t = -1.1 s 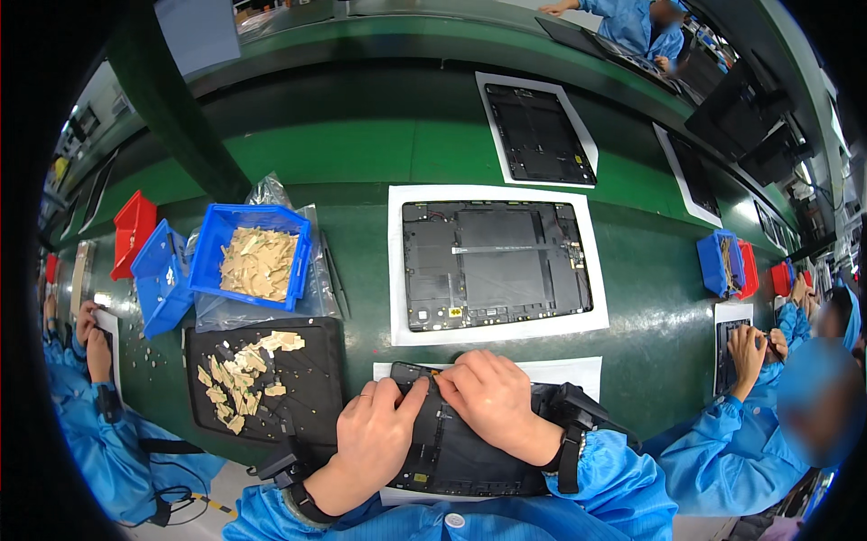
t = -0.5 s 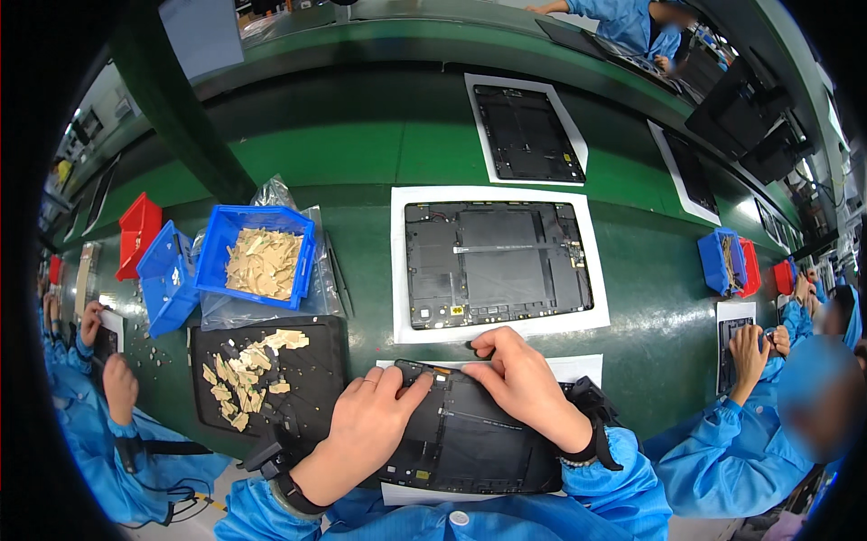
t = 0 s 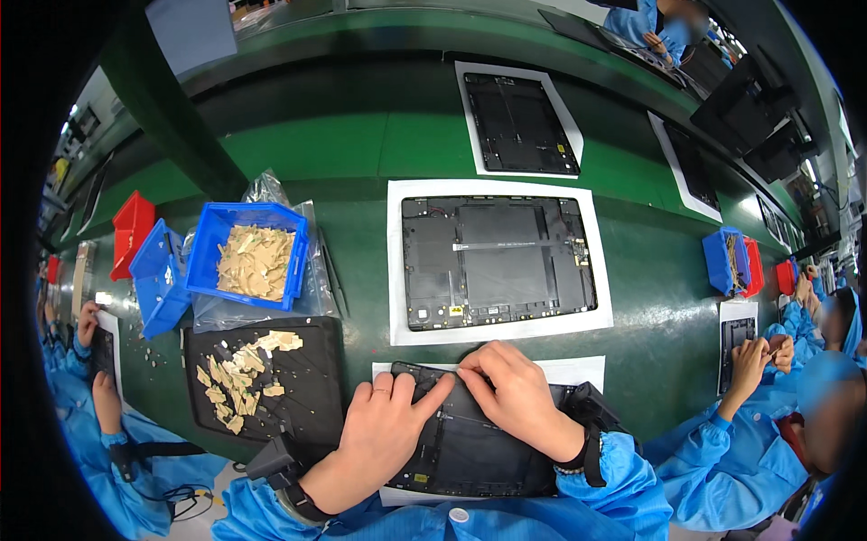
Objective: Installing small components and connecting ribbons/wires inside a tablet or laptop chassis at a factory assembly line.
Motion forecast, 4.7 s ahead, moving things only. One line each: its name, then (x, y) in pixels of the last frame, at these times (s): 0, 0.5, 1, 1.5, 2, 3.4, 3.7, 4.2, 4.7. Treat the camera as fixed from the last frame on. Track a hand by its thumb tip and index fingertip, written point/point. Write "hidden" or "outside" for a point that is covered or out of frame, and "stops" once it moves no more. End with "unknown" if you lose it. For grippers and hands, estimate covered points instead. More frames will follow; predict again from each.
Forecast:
black tablet chassis: (477, 434) (477, 434) (477, 434) (474, 436) (473, 432) (549, 120) (535, 132) (505, 123) (472, 111)
white foam sheet: (489, 427) (489, 427) (489, 427) (489, 427) (487, 425) (553, 139) (540, 148) (511, 135) (487, 127)
black tablet chassis: (518, 124) (518, 124) (518, 124) (518, 124) (518, 124) (438, 131) (442, 132) (377, 65) (540, 472)
white foam sheet: (519, 120) (519, 120) (519, 120) (519, 120) (519, 120) (437, 127) (437, 125) (383, 58) (589, 419)
left hand: (409, 410)/(449, 376) (409, 411)/(422, 374) (425, 411)/(417, 405) (388, 370)/(387, 362) (414, 365)/(397, 349) (394, 128)/(378, 126) (400, 136)/(398, 134) (341, 67)/(333, 53) (433, 527)/(498, 498)
right hand: (465, 372)/(471, 369) (451, 371)/(454, 363) (439, 370)/(444, 362) (439, 370)/(446, 364) (436, 368)/(443, 363) (608, 152)/(604, 149) (595, 154)/(592, 152) (568, 137)/(563, 142) (736, 308)/(573, 330)

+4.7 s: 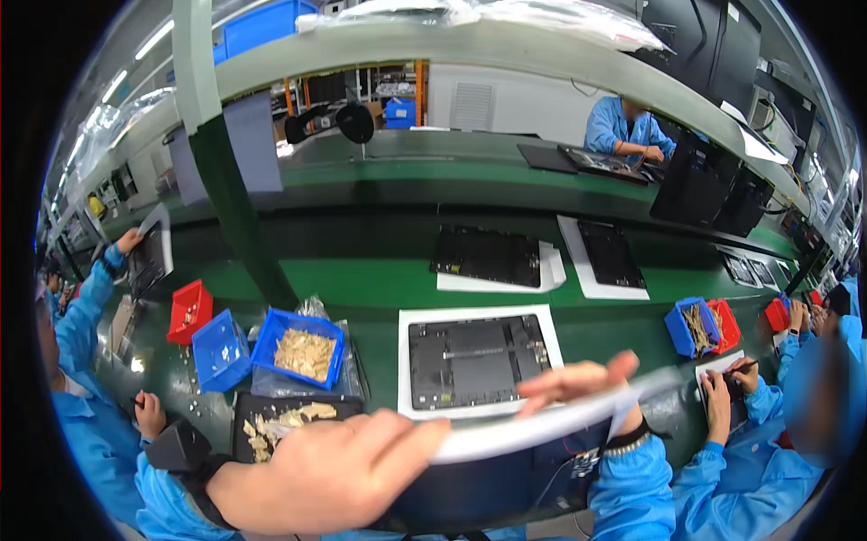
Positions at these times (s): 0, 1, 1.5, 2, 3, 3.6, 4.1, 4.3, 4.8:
black tablet chassis: (494, 476) (474, 493) (480, 480) stops
white foam sheet: (522, 436) (485, 482) stops
small flex strip with tan backing: hidden hidden hidden (324, 413) (372, 432) (396, 453) (413, 470) (418, 469) (418, 460)
left hand: (410, 459)/(437, 423) (420, 467)/(414, 459) (317, 428)/(311, 420) (326, 419)/(319, 408) (327, 425)/(339, 411) (387, 458)/(400, 458) (407, 477)/(413, 474) (415, 481)/(415, 475) (403, 469)/(409, 453)
right hand: (635, 356)/(520, 391) (475, 448)/(481, 445) (488, 447)/(493, 444) (445, 469)/(451, 467) (390, 438)/(381, 450) (408, 470)/(406, 464) (425, 470)/(419, 457) (424, 469)/(416, 458) (426, 471)/(427, 463)

